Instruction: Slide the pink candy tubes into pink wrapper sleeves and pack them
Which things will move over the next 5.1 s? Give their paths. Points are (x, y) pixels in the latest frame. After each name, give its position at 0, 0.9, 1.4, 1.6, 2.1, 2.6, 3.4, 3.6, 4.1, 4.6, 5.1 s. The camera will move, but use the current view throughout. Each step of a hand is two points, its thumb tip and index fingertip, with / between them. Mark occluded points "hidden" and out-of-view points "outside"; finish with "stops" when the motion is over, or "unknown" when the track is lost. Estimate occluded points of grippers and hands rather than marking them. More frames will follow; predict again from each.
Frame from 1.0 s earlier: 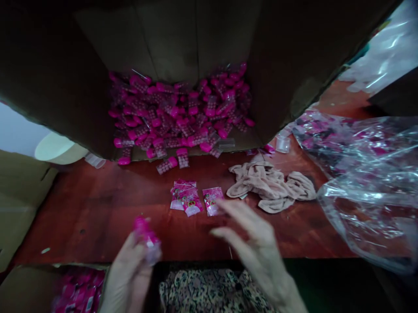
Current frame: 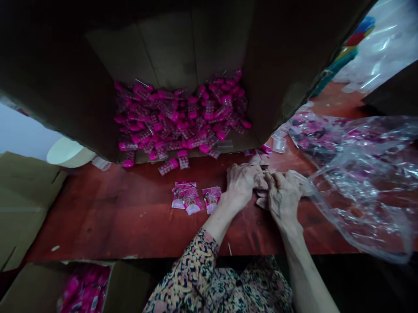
pink wrapper sleeve: (191, 200) (193, 203) (207, 198) (210, 200) (208, 204) (181, 202) (177, 197) (183, 192) (188, 192) (196, 193) (203, 197)
pink-capped candy tube: (209, 151) (209, 151) (209, 151) (209, 151) (209, 151) (210, 151) (211, 183) (213, 204) (205, 216) (210, 217) (213, 217)
left hand: (258, 175)/(262, 180) (197, 205)/(198, 205) (209, 197)/(206, 195) (211, 198)/(206, 195) (210, 201)/(204, 196) (177, 194)/(173, 194) (172, 192)/(168, 188) (177, 187)/(175, 185) (185, 187)/(183, 186) (205, 195)/(197, 188) (210, 201)/(203, 191)
right hand: (272, 174)/(266, 180) (214, 205)/(210, 207) (212, 210)/(210, 204) (213, 209)/(217, 201) (218, 206)/(211, 215) (217, 156)/(215, 151) (214, 178)/(207, 178) (216, 195)/(206, 196) (207, 209)/(200, 208) (216, 212)/(206, 201) (221, 211)/(217, 188)

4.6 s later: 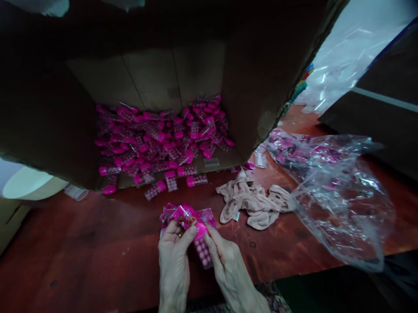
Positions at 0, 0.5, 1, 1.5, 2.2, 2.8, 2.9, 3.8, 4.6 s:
pink wrapper sleeve: (186, 218) (195, 222) (196, 221) (198, 217) (197, 217) (196, 214) (196, 215) (191, 221) (184, 225)
pink-capped candy tube: (202, 244) (207, 244) (207, 242) (209, 234) (207, 234) (204, 231) (204, 235) (199, 235) (192, 239)
left hand: (195, 223)/(186, 214) (200, 229)/(193, 216) (203, 228)/(194, 220) (204, 226)/(199, 221) (203, 226)/(202, 224) (199, 225)/(198, 223) (199, 227)/(198, 223) (197, 235)/(197, 231) (191, 242)/(192, 237)
right hand: (208, 240)/(197, 227) (213, 239)/(207, 211) (210, 239)/(211, 211) (219, 227)/(219, 205) (218, 226)/(219, 206) (206, 239)/(207, 210) (205, 248)/(205, 214) (208, 254)/(205, 215) (205, 258)/(197, 220)

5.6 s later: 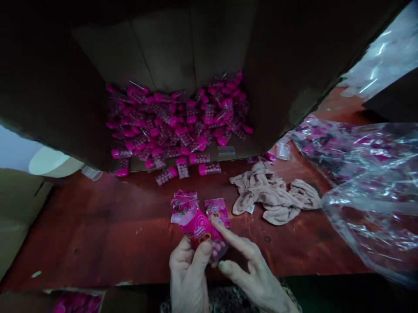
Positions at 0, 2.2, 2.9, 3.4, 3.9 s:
empty clear plastic tube: (226, 152) (228, 158) (309, 172) (332, 169) (292, 133)
left hand: (206, 240)/(208, 233) (137, 232)/(143, 224) (180, 213)/(178, 209) unknown
right hand: (216, 257)/(213, 220) (230, 163)/(225, 161) (317, 172)/(302, 173) (344, 167)/(330, 170) (286, 122)/(288, 118)

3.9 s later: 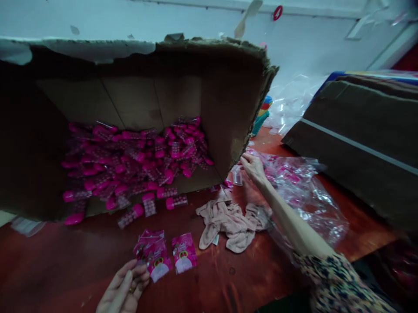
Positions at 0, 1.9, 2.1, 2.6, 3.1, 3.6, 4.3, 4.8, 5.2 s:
empty clear plastic tube: (240, 164) (241, 176) stops
pink-capped candy tube: hidden hidden hidden hidden (167, 197) (167, 197) (167, 197) (169, 192) (191, 261)
pink-capped candy tube: (167, 192) hidden hidden (159, 210) (162, 216) (170, 215) (169, 215) (171, 218) (171, 218)
right hand: (234, 157)/(236, 153) (202, 220)/(195, 215) (202, 216)/(195, 214) (177, 180)/(174, 170) (189, 187)/(185, 178) (196, 212)/(193, 210) (175, 223)/(174, 223) (191, 191)/(186, 198) (180, 198)/(156, 235)

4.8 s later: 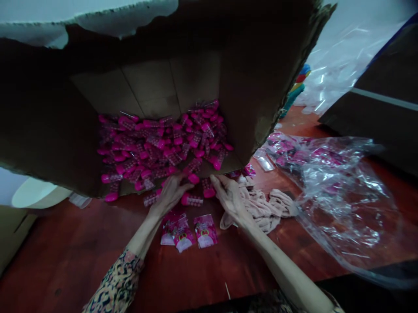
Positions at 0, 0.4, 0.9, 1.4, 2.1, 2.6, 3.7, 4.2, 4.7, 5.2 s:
pink-capped candy tube: (189, 177) (216, 236) (227, 285) outside (229, 271) (213, 265) (210, 264) (209, 272) (214, 250) (210, 258)
left hand: (192, 184)/(192, 180) (224, 242)/(221, 238) (240, 300)/(238, 273) outside (242, 288)/(234, 278) (227, 273)/(235, 275) (202, 240)/(214, 248) (214, 254)/(216, 268) (226, 268)/(215, 236) (225, 259)/(205, 230)
right hand: (211, 174)/(206, 182) (202, 179)/(180, 212) (206, 210)/(183, 248) (223, 230)/(199, 257) (222, 209)/(200, 233) (213, 245)/(200, 242) (205, 303)/(206, 233) (211, 297)/(202, 255) (213, 281)/(213, 227) (217, 278)/(215, 232)

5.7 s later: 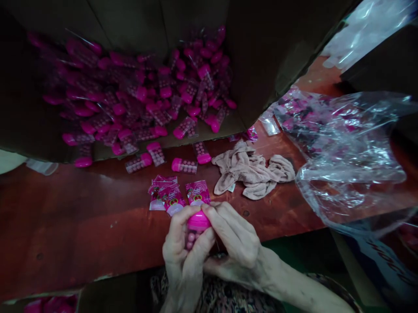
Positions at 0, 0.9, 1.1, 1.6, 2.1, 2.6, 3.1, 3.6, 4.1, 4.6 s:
pink-capped candy tube: (197, 230) (195, 215) (187, 243) (194, 264) (205, 294) (211, 280) (199, 240) (174, 242) (137, 217) (145, 209)
left hand: (209, 224)/(197, 209) (157, 201)/(185, 201) (181, 187)/(205, 200) (202, 197)/(219, 219) (215, 220)/(234, 240) (210, 203)/(232, 210) (171, 202)/(196, 205) (172, 241)/(172, 231) (137, 212)/(132, 206) (147, 205)/(138, 198)
right hand: (201, 241)/(200, 208) (202, 223)/(187, 212) (199, 251)/(187, 231) (191, 272)/(186, 260) (206, 301)/(192, 284) (205, 277)/(194, 278) (196, 252)/(186, 235) (183, 254)/(175, 226) (180, 204)/(178, 201) (178, 197)/(177, 203)

